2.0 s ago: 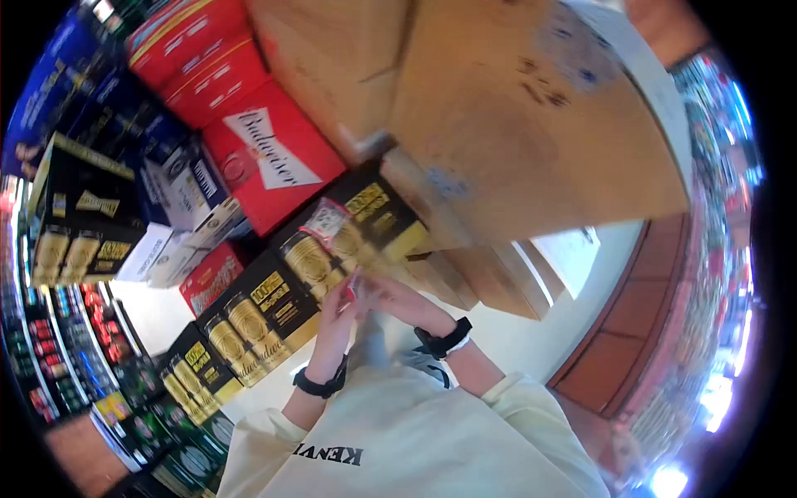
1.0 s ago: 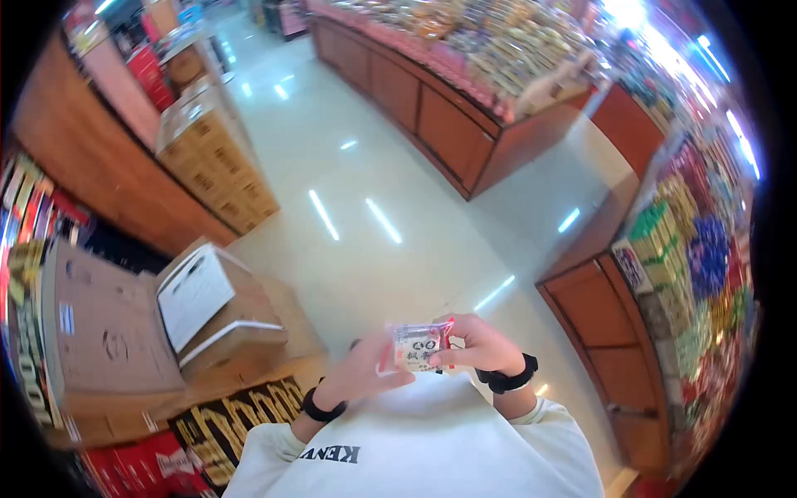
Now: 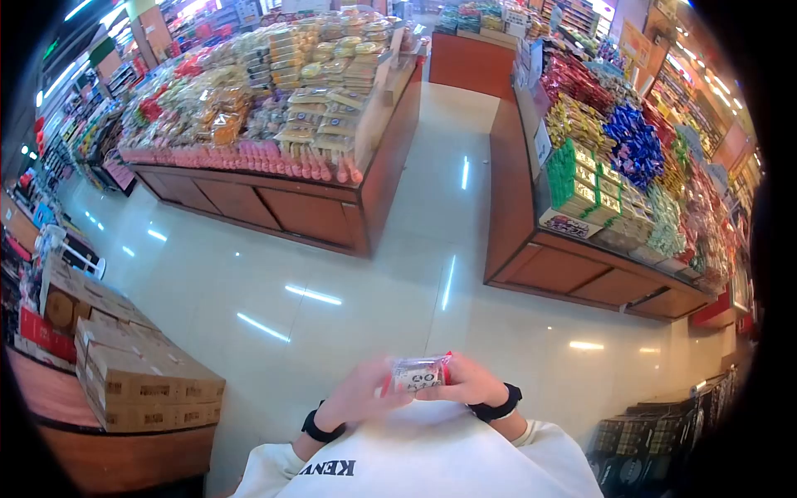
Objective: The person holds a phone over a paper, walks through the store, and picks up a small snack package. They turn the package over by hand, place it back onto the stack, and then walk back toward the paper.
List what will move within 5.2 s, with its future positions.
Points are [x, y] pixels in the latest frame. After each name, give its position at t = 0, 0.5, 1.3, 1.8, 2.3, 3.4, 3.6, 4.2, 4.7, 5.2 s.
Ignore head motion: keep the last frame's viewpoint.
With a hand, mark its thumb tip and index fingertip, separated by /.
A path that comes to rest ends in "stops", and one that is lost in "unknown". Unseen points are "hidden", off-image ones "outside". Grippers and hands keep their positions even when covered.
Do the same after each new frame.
small white snack packet with red edges: [417, 376] [463, 265] [540, 161] [513, 101] [483, 78] [496, 48] [489, 42] [462, 27] [459, 22] [474, 17]
left hand: [411, 399]/[412, 370] [455, 272]/[454, 264] [536, 154]/[532, 158] [510, 95]/[508, 99] [478, 76]/[475, 79] [490, 46]/[489, 48] [485, 41]/[484, 43] [458, 25]/[458, 26] [456, 23]/[455, 25] [473, 17]/[470, 19]
right hand: [418, 397]/[411, 378] [469, 278]/[472, 275] [543, 159]/[541, 171] [515, 101]/[513, 108] [487, 79]/[483, 84] [498, 48]/[495, 53] [492, 44]/[490, 46] [465, 29]/[465, 31] [463, 22]/[462, 24] [477, 15]/[475, 19]

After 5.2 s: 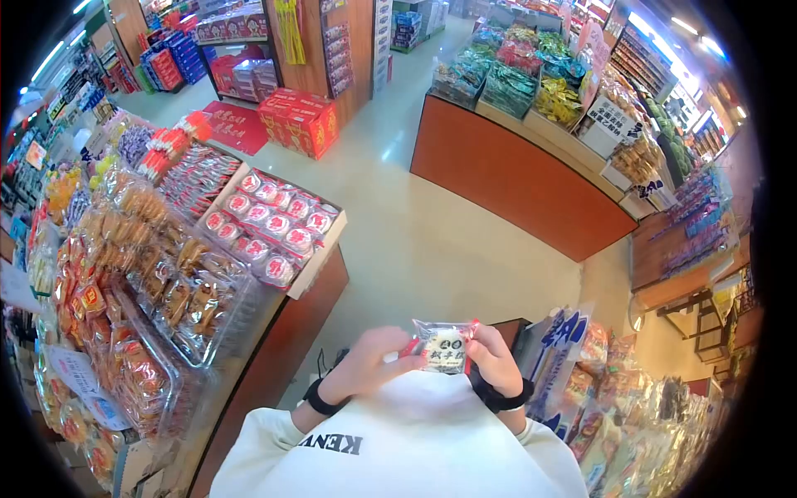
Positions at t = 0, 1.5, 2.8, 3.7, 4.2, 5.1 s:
small white snack packet with red edges: [442, 346] [380, 103] [266, 62] [193, 111] [202, 137] hidden
left hand: [424, 364]/[408, 359] [374, 100]/[374, 111] [271, 62]/[265, 69] [205, 112]/[193, 123] [209, 136]/[206, 145] [248, 124]/[244, 139]
right hand: [463, 344]/[446, 340] [380, 94]/[381, 98] [278, 52]/[268, 55] [202, 95]/[188, 104] [202, 125]/[196, 137] [219, 132]/[202, 144]

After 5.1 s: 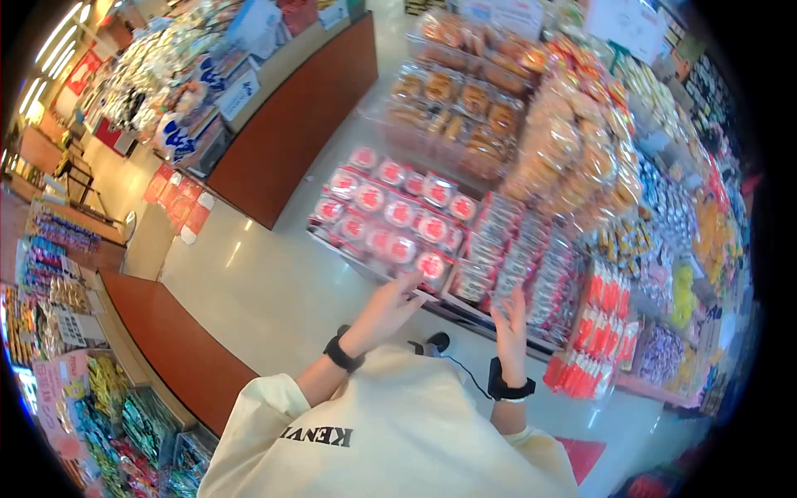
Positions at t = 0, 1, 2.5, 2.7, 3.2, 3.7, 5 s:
left hand: [423, 301]/[423, 273] [165, 280]/[162, 272] [207, 83]/[210, 78] [213, 82]/[217, 78] [253, 46]/[257, 43] [320, 11]/[323, 9] outside
right hand: [493, 311]/[516, 287] [188, 243]/[186, 236] [229, 69]/[230, 70] [233, 68]/[234, 69] [275, 35]/[275, 37] [351, 5]/[349, 7] outside

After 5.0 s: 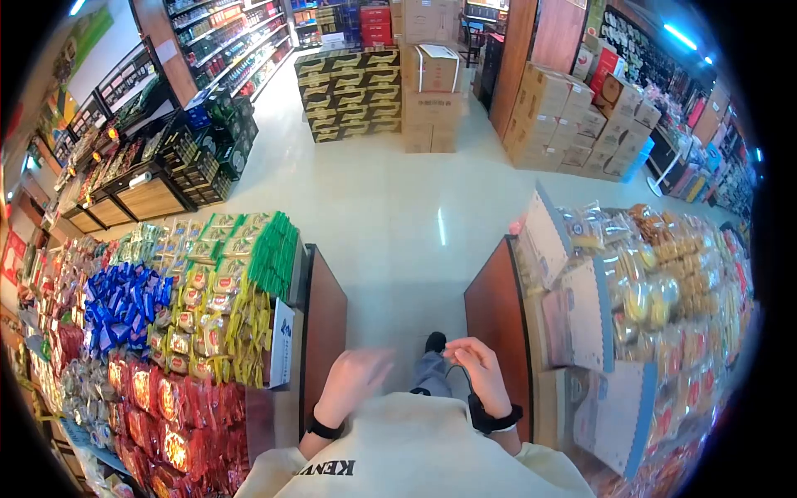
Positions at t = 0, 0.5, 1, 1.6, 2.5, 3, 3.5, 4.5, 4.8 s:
left hand: [388, 367]/[390, 354] [459, 238]/[458, 229] [491, 196]/[491, 191] [441, 112]/[441, 110] [416, 70]/[415, 68] [423, 64]/[422, 63] [398, 45]/[398, 43] [371, 29]/[371, 28] [375, 27]/[374, 26]
right hand: [458, 352]/[449, 348] [523, 219]/[515, 218] [535, 204]/[529, 203] [487, 120]/[482, 120] [444, 67]/[440, 68] [445, 61]/[441, 63] [413, 40]/[411, 42] [384, 23]/[382, 25] [387, 23]/[385, 25]

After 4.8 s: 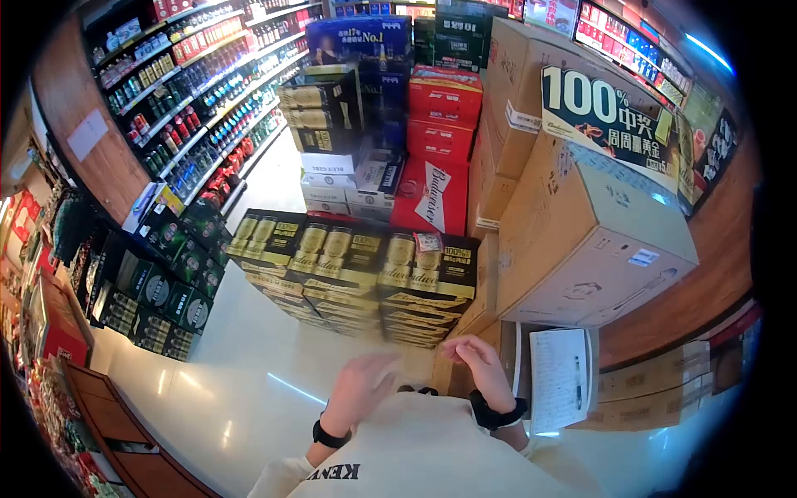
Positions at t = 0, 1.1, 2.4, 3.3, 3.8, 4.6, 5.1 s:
small white snack packet with red edges: [428, 242] [428, 241] [438, 459] outside outside stops
left hand: [395, 375]/[395, 357] [415, 247]/[413, 248] [443, 445]/[443, 451] outside outside stops
right hand: [461, 346]/[447, 348] [437, 246]/[444, 247] [430, 474]/[440, 469] outside outside outside outside

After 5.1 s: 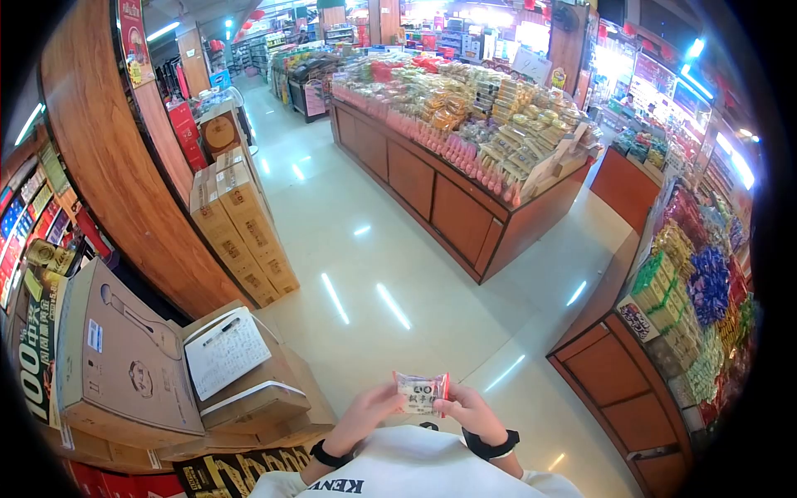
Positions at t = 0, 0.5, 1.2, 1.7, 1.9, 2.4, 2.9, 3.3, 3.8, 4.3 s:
small white snack packet with red edges: [421, 393] [426, 396] [405, 401] [381, 397] [361, 399] [340, 404] [340, 410] [341, 420] stops
left hand: [401, 396]/[410, 387] [405, 401]/[413, 391] [384, 404]/[398, 399] [352, 397]/[368, 396] [332, 390]/[348, 396] [317, 396]/[331, 396] [324, 399]/[337, 398] [327, 407]/[340, 407] stops
right hand: [434, 402]/[425, 390] [440, 403]/[430, 396] [422, 408]/[411, 403] [390, 412]/[383, 414] [371, 413]/[364, 413] [342, 418]/[339, 411] [349, 421]/[343, 416] [348, 426]/[349, 424] [349, 418]/[347, 417] [352, 416]/[349, 417]

